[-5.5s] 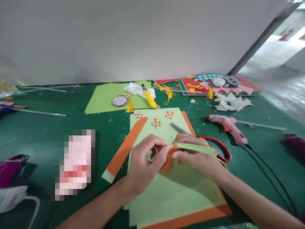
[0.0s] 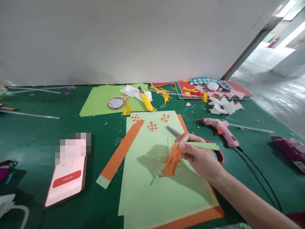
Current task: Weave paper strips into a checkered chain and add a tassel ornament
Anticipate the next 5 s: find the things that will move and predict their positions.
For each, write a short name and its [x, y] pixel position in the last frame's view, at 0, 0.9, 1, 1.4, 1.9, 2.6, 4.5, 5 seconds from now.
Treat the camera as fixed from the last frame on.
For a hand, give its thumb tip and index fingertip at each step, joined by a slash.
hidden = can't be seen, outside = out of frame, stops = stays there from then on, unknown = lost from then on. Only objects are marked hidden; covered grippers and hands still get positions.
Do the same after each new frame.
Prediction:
bunch of orange and green paper strips: [177, 153] [174, 153] [173, 154] [166, 156] [165, 155] [163, 156] [168, 153] [168, 154]
right hand: [177, 143]/[185, 151] [176, 144]/[182, 150] [174, 146]/[180, 151] [167, 147]/[170, 153] [164, 148]/[170, 157] [163, 148]/[166, 156] [168, 146]/[173, 154] [168, 146]/[173, 154]

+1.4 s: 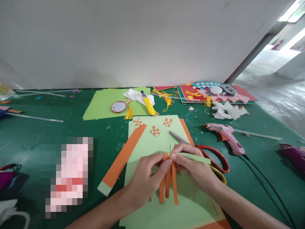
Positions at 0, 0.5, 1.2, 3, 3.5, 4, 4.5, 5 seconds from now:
left hand: [172, 160]/[171, 171] [165, 158]/[158, 173] [164, 158]/[164, 168] unknown
right hand: [171, 155]/[173, 160] [168, 156]/[173, 165] [166, 156]/[170, 164] [172, 153]/[177, 162] [172, 154]/[177, 162] [171, 154]/[175, 162] [169, 156]/[174, 164] [169, 157]/[175, 166]

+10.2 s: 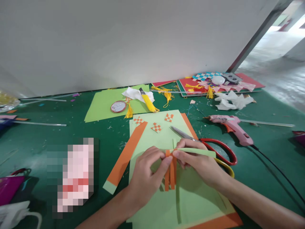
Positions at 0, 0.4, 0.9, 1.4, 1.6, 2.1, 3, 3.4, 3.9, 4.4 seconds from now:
bunch of orange and green paper strips: [171, 159] [170, 161] [169, 159] [169, 159] [171, 159] [172, 157] [178, 154] [172, 146] [150, 129] [159, 139]
light green paper strip: hidden hidden hidden hidden hidden [167, 140] [167, 140] [167, 140] [176, 152] [210, 130]
left hand: [169, 156]/[164, 169] [168, 155]/[166, 165] [165, 154]/[162, 165] [164, 154]/[165, 162] [164, 154]/[165, 157] [175, 162]/[177, 186] [173, 162]/[170, 174] [164, 152]/[163, 165] [147, 135]/[149, 147] [152, 141]/[152, 154]
right hand: [173, 151]/[179, 159] [171, 154]/[179, 161] [169, 156]/[179, 162] [166, 162]/[172, 172] [169, 160]/[171, 172] [181, 160]/[168, 152] [172, 160]/[174, 166] [175, 148]/[175, 151] [185, 157]/[179, 159] [205, 129]/[206, 134]

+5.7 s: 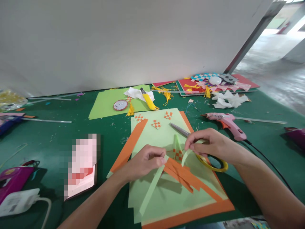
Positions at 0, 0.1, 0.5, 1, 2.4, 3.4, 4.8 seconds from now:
bunch of orange and green paper strips: [170, 167] [170, 167] [171, 167] [171, 167] [169, 160] [171, 162] [175, 171]
light green paper strip: [188, 153] [184, 155] [189, 160] [187, 162] [182, 158] [183, 166] [178, 164]
right hand: [190, 147]/[188, 152] [190, 147]/[187, 152] [192, 149]/[191, 155] [191, 153]/[186, 156] [183, 152]/[182, 157] [184, 159]/[179, 160] [178, 163]/[166, 150]

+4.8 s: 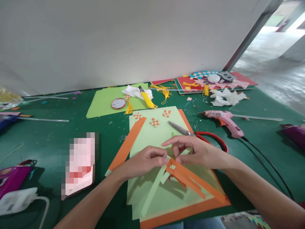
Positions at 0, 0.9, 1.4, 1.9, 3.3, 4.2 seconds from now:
bunch of orange and green paper strips: [173, 168] [169, 156] [165, 147] [161, 136] [161, 138] [154, 128]
light green paper strip: [175, 162] [172, 151] [163, 145] [160, 138] [159, 140] [156, 139]
left hand: [168, 160]/[156, 165] [164, 150]/[154, 157] [160, 144]/[150, 153] [157, 136]/[155, 145] [159, 138]/[158, 146] [149, 129]/[148, 138]
right hand: [175, 161]/[163, 148] [177, 137]/[168, 127] [167, 132]/[150, 126] [163, 130]/[159, 122] [162, 132]/[160, 131] [164, 126]/[169, 135]

